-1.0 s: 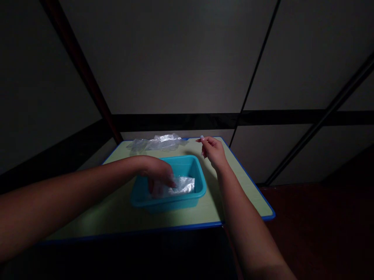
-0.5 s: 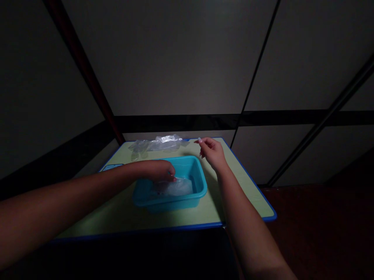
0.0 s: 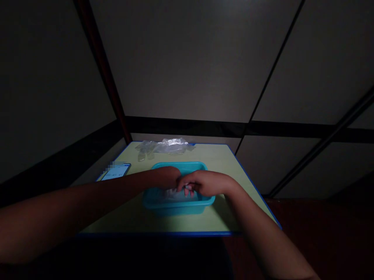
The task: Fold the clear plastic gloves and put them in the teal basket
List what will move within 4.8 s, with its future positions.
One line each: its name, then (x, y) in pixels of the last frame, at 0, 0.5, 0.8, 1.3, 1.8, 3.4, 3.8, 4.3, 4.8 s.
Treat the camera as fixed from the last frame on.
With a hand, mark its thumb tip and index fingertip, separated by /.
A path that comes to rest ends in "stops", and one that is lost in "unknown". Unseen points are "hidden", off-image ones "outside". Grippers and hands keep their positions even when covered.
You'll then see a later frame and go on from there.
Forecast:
right hand: (193, 188)/(179, 193) (187, 199)/(173, 204) (187, 205)/(170, 207) (191, 192)/(172, 201) (196, 194)/(184, 202) unknown

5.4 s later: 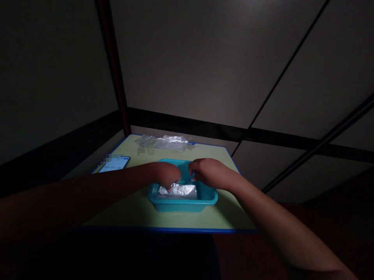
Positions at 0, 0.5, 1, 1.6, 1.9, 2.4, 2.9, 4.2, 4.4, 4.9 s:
teal plastic basket: (183, 187) (183, 187) (183, 187) (183, 187) (183, 187) (184, 189) (211, 171) (219, 147) stops
left hand: (168, 191)/(178, 185) (170, 186)/(177, 180) (174, 180)/(176, 177) (169, 154)/(170, 148) (149, 150)/(157, 153) (160, 160)/(174, 166) (167, 153)/(164, 148) (171, 175)/(170, 163) stops
right hand: (194, 180)/(189, 177) (184, 196)/(173, 194) (183, 186)/(175, 187) (201, 170)/(197, 165) (216, 169)/(214, 162) (210, 184)/(207, 176) (234, 169)/(231, 165) unknown

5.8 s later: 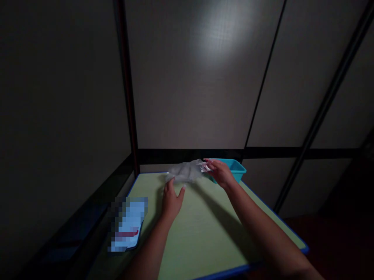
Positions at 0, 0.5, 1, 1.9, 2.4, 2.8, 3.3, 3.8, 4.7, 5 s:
clear plastic glove: (186, 172) (197, 194) (193, 195) (185, 210) (185, 215) (189, 222) (192, 218) (195, 220) (200, 220) (199, 216)
left hand: (182, 187)/(176, 178) (190, 194)/(184, 183) (186, 187)/(185, 185) (192, 190)/(188, 196) (191, 194)/(185, 189) (195, 198)/(193, 199) (195, 204)/(186, 201) (189, 186)/(195, 199) (193, 194)/(192, 194) (186, 187)/(183, 188)
right hand: (208, 162)/(205, 162) (206, 185)/(206, 190) (198, 199)/(196, 193) (205, 191)/(200, 193) (204, 188)/(207, 188) (205, 187)/(207, 192) (209, 185)/(210, 188) (211, 184)/(212, 187) (211, 182)/(211, 186) (213, 181)/(212, 184)

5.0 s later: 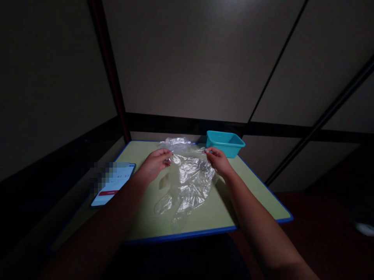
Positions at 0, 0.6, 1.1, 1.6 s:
left hand: (174, 154)/(171, 155) (185, 165)/(184, 155) (190, 188)/(187, 170) unknown
right hand: (206, 150)/(205, 154) (205, 150)/(206, 155) (204, 158)/(207, 166) (207, 162)/(210, 159)

